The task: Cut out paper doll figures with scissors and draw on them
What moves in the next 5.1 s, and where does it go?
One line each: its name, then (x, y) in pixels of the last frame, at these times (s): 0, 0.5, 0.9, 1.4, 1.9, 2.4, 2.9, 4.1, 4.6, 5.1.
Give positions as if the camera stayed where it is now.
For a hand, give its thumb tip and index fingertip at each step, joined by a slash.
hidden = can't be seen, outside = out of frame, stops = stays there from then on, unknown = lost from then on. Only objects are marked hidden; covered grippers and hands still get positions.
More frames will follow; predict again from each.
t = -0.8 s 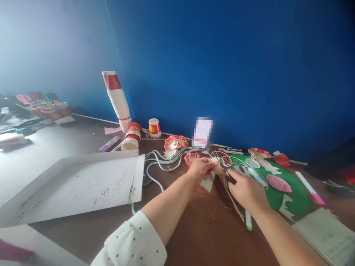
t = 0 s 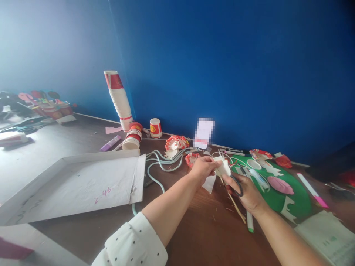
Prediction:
black-handled scissors: (234, 180) (233, 180) (235, 180) (235, 181) (235, 180) (235, 178) (243, 167) (240, 169) (241, 169) (245, 166)
white paper doll cutout: (222, 167) (222, 167) (222, 167) (223, 168) (222, 167) (222, 168) (224, 178) stops
left hand: (227, 160)/(214, 165) (227, 159)/(215, 165) (227, 160)/(215, 165) (227, 162)/(214, 165) (226, 162)/(214, 165) (226, 160)/(214, 163) (229, 171)/(220, 171) (228, 176)/(220, 175) (227, 175)/(220, 174) (227, 173)/(219, 173)
right hand: (223, 176)/(228, 188) (222, 176)/(228, 188) (224, 176)/(227, 187) (223, 178)/(228, 189) (222, 178)/(228, 188) (224, 175)/(222, 178) (233, 169)/(230, 159) (231, 171)/(228, 160) (229, 171)/(229, 161) (233, 168)/(234, 159)

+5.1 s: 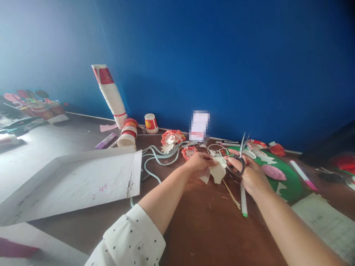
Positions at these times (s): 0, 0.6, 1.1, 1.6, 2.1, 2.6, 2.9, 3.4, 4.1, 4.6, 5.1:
black-handled scissors: (240, 156) (236, 157) (236, 158) (237, 157) (235, 159) (241, 155) (241, 155) (241, 154) (227, 164) stops
white paper doll cutout: (219, 169) (216, 169) (216, 168) (214, 167) (215, 169) (219, 162) (220, 162) (221, 163) (212, 150) stops
left hand: (222, 163)/(215, 164) (219, 162)/(219, 159) (219, 165)/(219, 162) (218, 162)/(217, 160) (218, 165)/(220, 160) (224, 161)/(217, 160) (225, 160)/(216, 160) (226, 162)/(217, 162) (214, 149)/(210, 151) stops
right hand: (228, 158)/(229, 150) (226, 159)/(225, 150) (224, 162)/(224, 153) (226, 160)/(226, 151) (222, 162)/(224, 153) (226, 158)/(230, 149) (227, 158)/(230, 149) (228, 157)/(231, 148) (221, 164)/(215, 162) (219, 167)/(220, 171) (219, 168)/(218, 171)

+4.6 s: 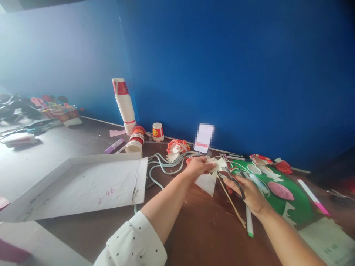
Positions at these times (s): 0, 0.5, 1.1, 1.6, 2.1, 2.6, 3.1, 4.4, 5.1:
white paper doll cutout: (217, 165) (217, 165) (217, 166) (216, 165) (215, 165) (215, 166) (217, 159) stops
left hand: (219, 164)/(214, 165) (220, 164)/(214, 165) (219, 164)/(212, 165) (218, 164)/(212, 164) (218, 164)/(214, 163) (215, 165)/(212, 158) (216, 156)/(216, 161) (225, 167)/(217, 168) (224, 167)/(214, 167)
right hand: (224, 180)/(225, 185) (224, 182)/(223, 185) (223, 180)/(226, 189) (222, 181)/(223, 186) (222, 181)/(221, 186) (223, 183)/(225, 191) (225, 176)/(226, 186) (222, 181)/(216, 176) (222, 181)/(217, 179)

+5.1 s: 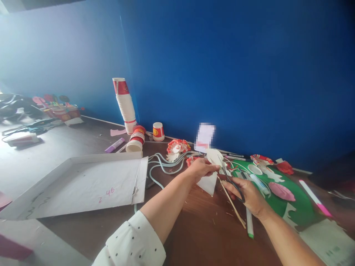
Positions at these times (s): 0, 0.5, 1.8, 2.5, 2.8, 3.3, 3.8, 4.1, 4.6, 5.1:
right hand: (222, 181)/(217, 179) (221, 181)/(218, 183) (222, 179)/(220, 186) (220, 178)/(216, 183) (218, 180)/(214, 179) (220, 178)/(222, 190) (220, 178)/(221, 190) (220, 179)/(224, 192) (219, 179)/(221, 189) (219, 180)/(216, 184)

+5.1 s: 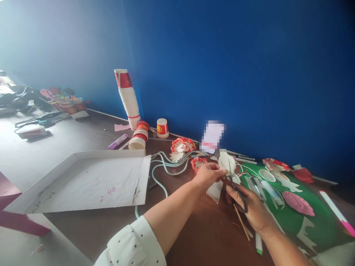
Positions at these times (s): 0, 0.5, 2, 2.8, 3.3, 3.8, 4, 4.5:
left hand: (230, 169)/(221, 172) (229, 165)/(221, 168) (233, 172)/(222, 173) (234, 175)/(223, 175) (232, 174)/(224, 175) (234, 174)/(225, 175) (226, 164)/(219, 163) (220, 162)/(215, 163)
right hand: (227, 187)/(222, 190) (226, 187)/(218, 185) (228, 188)/(225, 194) (227, 186)/(232, 200) (228, 186)/(232, 200) (227, 187)/(230, 199) (226, 187)/(223, 191) (228, 188)/(232, 201)

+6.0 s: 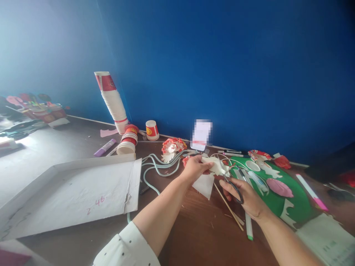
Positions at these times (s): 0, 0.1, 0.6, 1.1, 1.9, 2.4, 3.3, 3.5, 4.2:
white paper doll cutout: (217, 166) (217, 166) (218, 166) (218, 166) (218, 167) (219, 167) (222, 170) (221, 172) (220, 178)
left hand: (216, 163)/(211, 164) (217, 162)/(211, 164) (217, 163)/(210, 165) (218, 163)/(211, 164) (218, 166)/(211, 166) (221, 167)/(212, 167) (225, 172)/(218, 172) (224, 171)/(217, 172) (222, 168)/(215, 171)

